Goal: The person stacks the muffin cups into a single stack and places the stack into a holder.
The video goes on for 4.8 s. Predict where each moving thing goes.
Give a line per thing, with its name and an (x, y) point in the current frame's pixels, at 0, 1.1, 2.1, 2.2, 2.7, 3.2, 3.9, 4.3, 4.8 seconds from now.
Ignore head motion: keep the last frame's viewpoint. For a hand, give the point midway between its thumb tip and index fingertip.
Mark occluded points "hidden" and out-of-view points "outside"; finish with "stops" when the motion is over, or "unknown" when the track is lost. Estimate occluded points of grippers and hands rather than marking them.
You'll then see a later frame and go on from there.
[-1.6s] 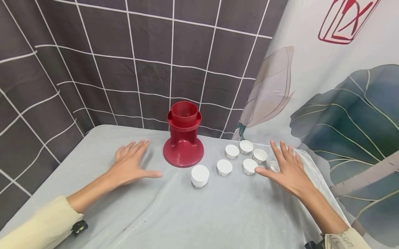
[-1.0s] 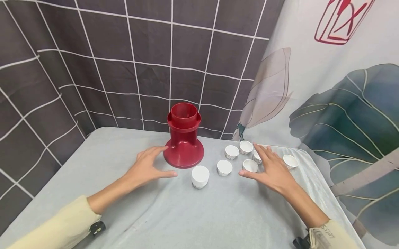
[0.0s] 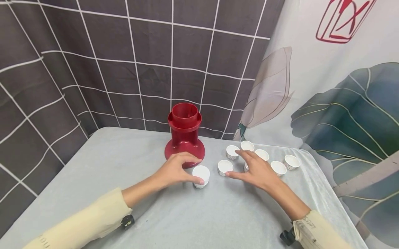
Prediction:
white paper muffin cup: (225, 167) (225, 168) (221, 164) (220, 163) (211, 163) (206, 166) (201, 172) stops
left hand: (205, 170) (206, 177) stops
right hand: (235, 162) (225, 168) (220, 165) (220, 164) (211, 163) (205, 168) (201, 175) stops

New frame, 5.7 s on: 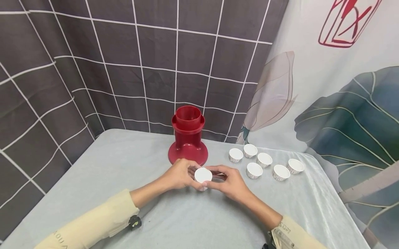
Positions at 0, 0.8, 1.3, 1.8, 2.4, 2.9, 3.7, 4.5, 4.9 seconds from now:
right hand: (207, 178) (212, 180) (219, 177) (228, 171) (238, 167) (249, 164) (258, 168) (255, 173) (254, 173)

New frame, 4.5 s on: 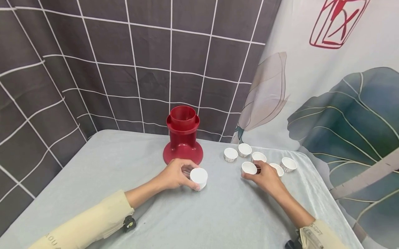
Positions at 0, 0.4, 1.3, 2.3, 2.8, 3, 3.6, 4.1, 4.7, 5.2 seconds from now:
white paper muffin cup: (249, 169) (247, 169) (240, 168) (228, 166) (221, 166) (219, 165) (212, 162) (207, 163) (202, 169) (199, 174)
right hand: (250, 172) (248, 172) (241, 167) (230, 165) (222, 164) (220, 163) (213, 160) (207, 162) (201, 169) (200, 174)

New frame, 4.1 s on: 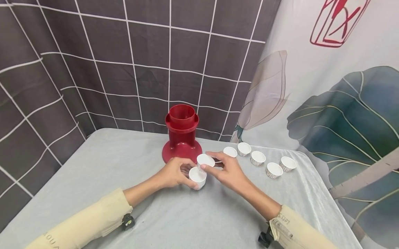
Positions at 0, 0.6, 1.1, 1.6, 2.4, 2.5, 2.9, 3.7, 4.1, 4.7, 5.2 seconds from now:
white paper muffin cup: (206, 162) (200, 168) (197, 173) stops
right hand: (206, 161) (200, 168) (199, 173) (199, 175) (199, 176) (199, 176) (200, 175) (217, 173) (228, 170) (249, 162) (265, 160)

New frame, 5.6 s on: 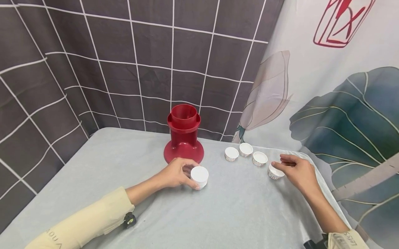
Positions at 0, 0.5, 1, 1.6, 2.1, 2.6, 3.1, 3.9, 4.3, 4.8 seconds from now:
white paper muffin cup: (276, 172) (276, 172) (275, 171) (275, 170) (277, 168) (278, 163) (274, 158) (259, 157) (252, 156) (244, 156)
right hand: (279, 161) (283, 166) (281, 171) (278, 171) (280, 168) (282, 162) (277, 157) (262, 155) (255, 154) (247, 153)

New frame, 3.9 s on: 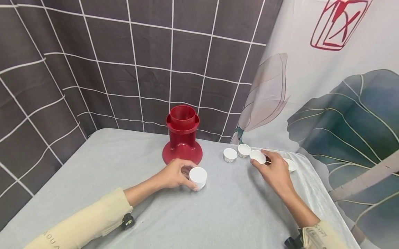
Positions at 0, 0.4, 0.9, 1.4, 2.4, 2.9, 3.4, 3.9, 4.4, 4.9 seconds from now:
white paper muffin cup: (257, 158) (250, 157) (243, 157) (238, 159) (225, 161) (217, 162) (207, 163) (198, 169) (199, 174) (198, 174)
right hand: (260, 156) (254, 155) (245, 154) (240, 156) (227, 160) (219, 161) (208, 162) (198, 169) (199, 174) (199, 175)

